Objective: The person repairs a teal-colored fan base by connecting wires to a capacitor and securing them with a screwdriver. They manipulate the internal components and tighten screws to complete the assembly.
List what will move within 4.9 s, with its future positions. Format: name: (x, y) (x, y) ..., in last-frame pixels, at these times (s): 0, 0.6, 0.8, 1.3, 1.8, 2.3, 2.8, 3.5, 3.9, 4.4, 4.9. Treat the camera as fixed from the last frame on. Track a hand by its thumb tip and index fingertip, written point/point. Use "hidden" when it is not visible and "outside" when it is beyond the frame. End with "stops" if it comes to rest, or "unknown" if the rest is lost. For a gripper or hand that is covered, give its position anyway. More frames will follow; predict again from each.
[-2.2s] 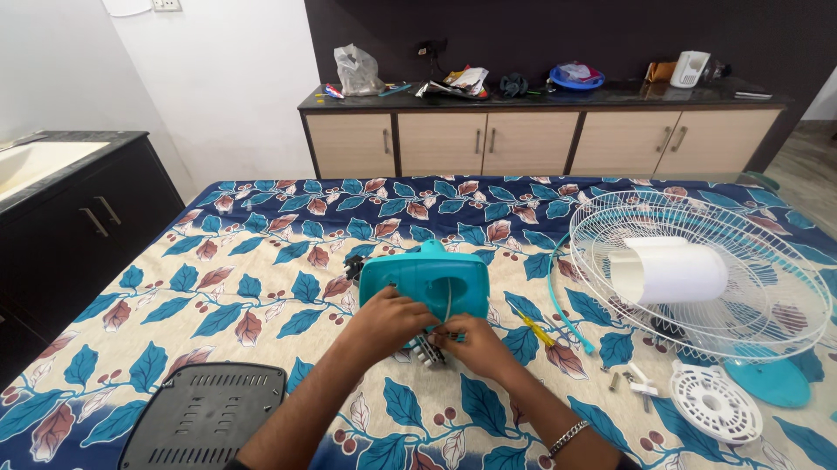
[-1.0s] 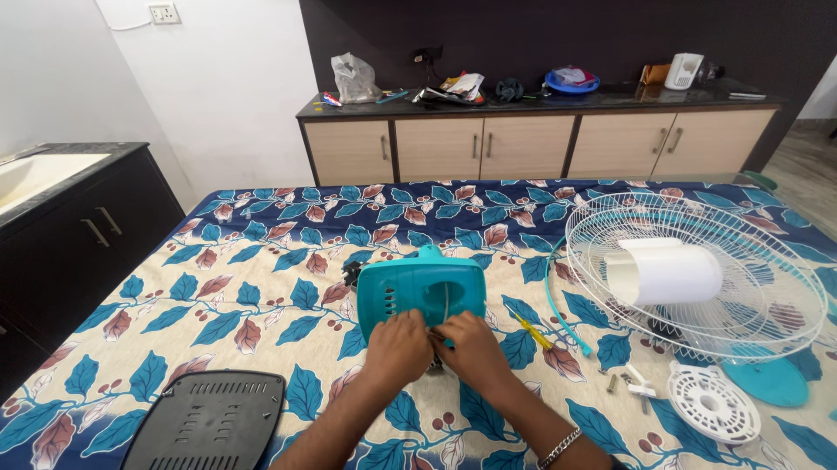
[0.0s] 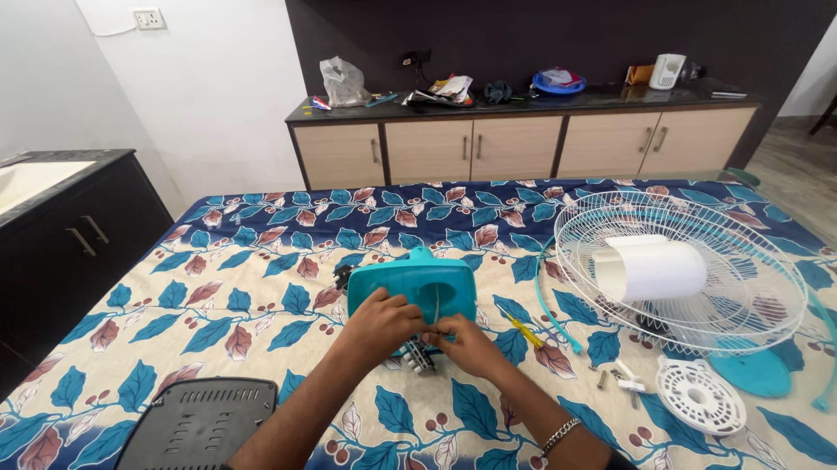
teal fan base with motor: (412, 294) (412, 294) (412, 294) (412, 294) (412, 294) (412, 294) (412, 294) (426, 300) stops
black switch block with white buttons: (418, 355) (421, 358) (424, 354) (417, 346) (396, 315) (405, 322) (420, 312) (430, 303) (410, 308) (408, 309) (407, 317)
white cylindrical capacitor: hidden (466, 369) (466, 369) (466, 369) (466, 369) (466, 369) (458, 377) stops
left hand: (409, 330)/(419, 328) (440, 378)/(404, 326) (437, 375)/(408, 324) (425, 368)/(411, 319) (389, 329)/(405, 302) (415, 342)/(396, 298) (412, 340)/(372, 284) (382, 315)/(362, 306) (421, 320)/(401, 297) (405, 318)/(405, 301) (409, 321)/(403, 306)
right hand: (423, 340)/(424, 338) (440, 322)/(439, 311) (446, 315)/(447, 301) (452, 315)/(446, 303) (443, 314)/(432, 307) (433, 324)/(431, 306) (438, 320)/(428, 300) (444, 310)/(433, 299) (430, 329)/(420, 318) (441, 315)/(437, 298) (437, 319)/(430, 320)

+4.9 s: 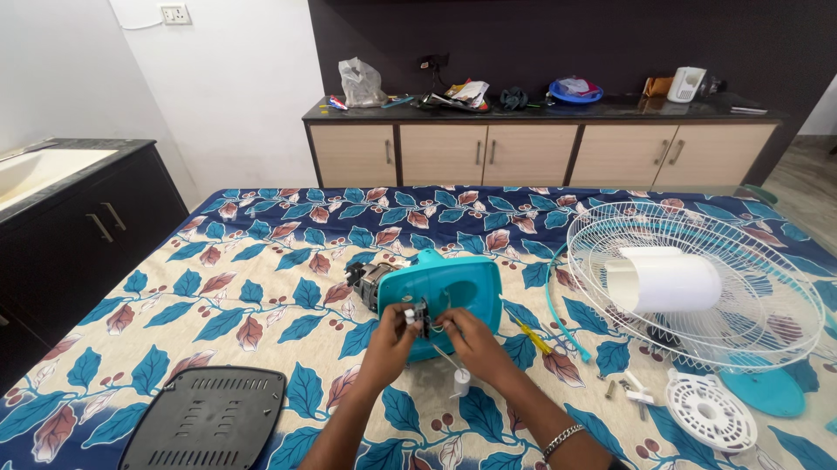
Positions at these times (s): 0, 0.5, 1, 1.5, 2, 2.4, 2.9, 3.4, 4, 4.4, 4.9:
black switch block with white buttons: (416, 319) (417, 323) (427, 329) (422, 320) (412, 318) (417, 323) (425, 328) (431, 338) (416, 318) stops
white cylindrical capacitor: (462, 380) (460, 381) (458, 379) (434, 367) (471, 315) (467, 316) hidden hidden (442, 351) stops
left hand: (418, 323)/(413, 308) (427, 328)/(419, 306) (429, 343)/(422, 314) (421, 338)/(416, 299) (421, 331)/(404, 308) (416, 319)/(405, 304) (418, 332)/(416, 318) (396, 318)/(365, 294) (390, 316)/(398, 310) (411, 332)/(398, 310) (414, 336)/(398, 311)
right hand: (446, 323)/(439, 323) (442, 334)/(435, 315) (446, 326)/(440, 314) (437, 386)/(437, 351) (467, 310)/(461, 295) (455, 323)/(469, 303) (436, 346)/(445, 325) (431, 355)/(439, 335) (422, 329)/(431, 313) (415, 328)/(423, 315) (420, 328)/(431, 316)

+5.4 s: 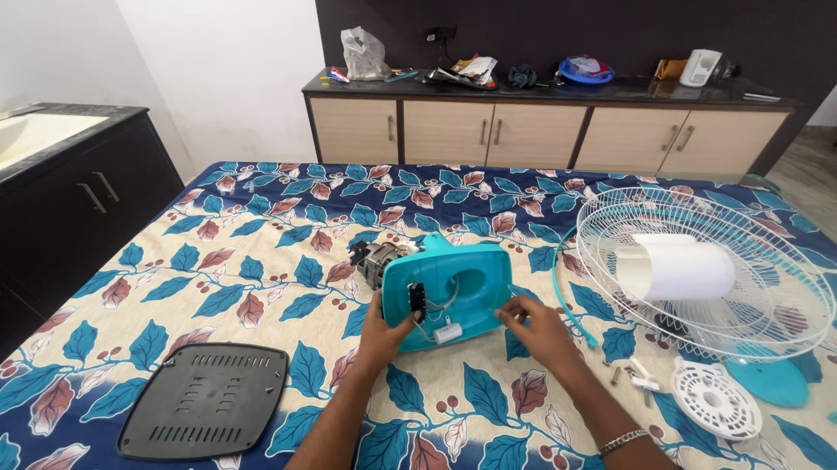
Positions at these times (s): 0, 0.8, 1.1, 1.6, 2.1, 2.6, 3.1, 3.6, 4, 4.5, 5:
white cylindrical capacitor: (447, 333) (457, 333) (487, 315) (475, 323) stops
right hand: (495, 317)/(502, 315) (456, 346)/(458, 323) (487, 330)/(486, 308) (456, 349)/(461, 331) (452, 349)/(460, 329) (426, 358)/(427, 337) (420, 324)/(418, 318) (423, 322)/(417, 318) (421, 324)/(418, 322) (422, 325)/(420, 324) (423, 358)/(431, 364)

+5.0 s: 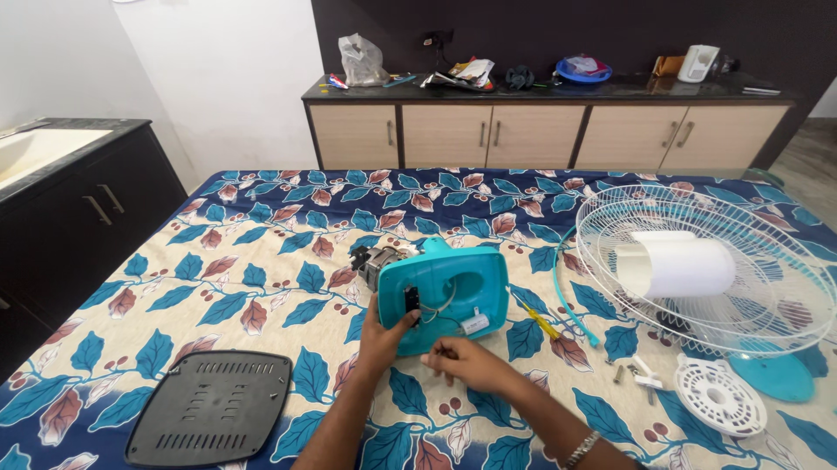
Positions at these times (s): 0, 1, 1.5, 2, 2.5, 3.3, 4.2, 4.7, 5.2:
small metal screw: (281, 380) (281, 380) (281, 380) (281, 380) (281, 380) (276, 392) (280, 392) (392, 322) (404, 294)
left hand: (417, 314)/(400, 293) (416, 314)/(398, 291) (415, 314)/(402, 293) (416, 314)/(401, 294) (417, 315)/(398, 292) (274, 405)/(275, 386) (278, 400)/(273, 393) (389, 327)/(390, 319) (405, 301)/(398, 292)
right hand: (424, 360)/(432, 366) (636, 354)/(636, 348) (515, 324)/(517, 318) (420, 301)/(430, 293) (416, 299)/(422, 295) (414, 298)/(420, 296) (414, 299)/(420, 297) stops

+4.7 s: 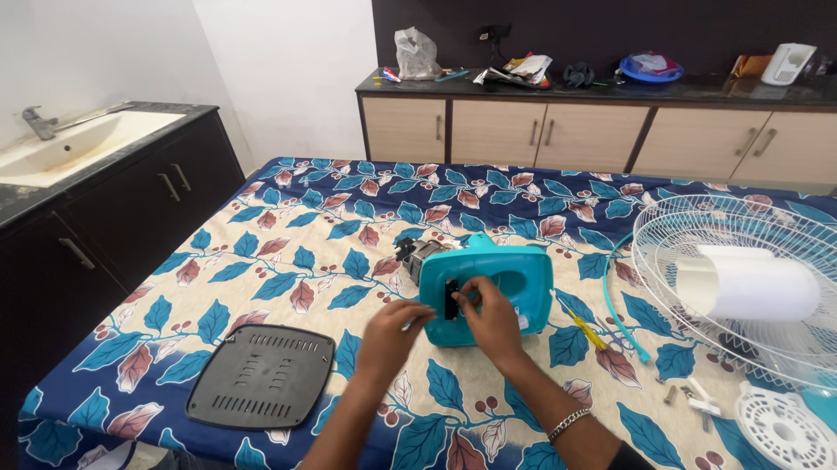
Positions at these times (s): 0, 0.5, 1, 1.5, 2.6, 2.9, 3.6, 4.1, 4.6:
small metal screw: (433, 315) (447, 288) (450, 294) (462, 303) hidden hidden hidden hidden hidden
left hand: (429, 319)/(430, 312) (445, 295)/(440, 286) (448, 300)/(445, 295) (462, 313)/(454, 297) (463, 296)/(443, 272) stops
right hand: (455, 297)/(466, 294) (457, 301)/(460, 291) (452, 299)/(451, 295) (465, 309)/(463, 307) (471, 293)/(470, 284) (466, 291)/(465, 284) stops

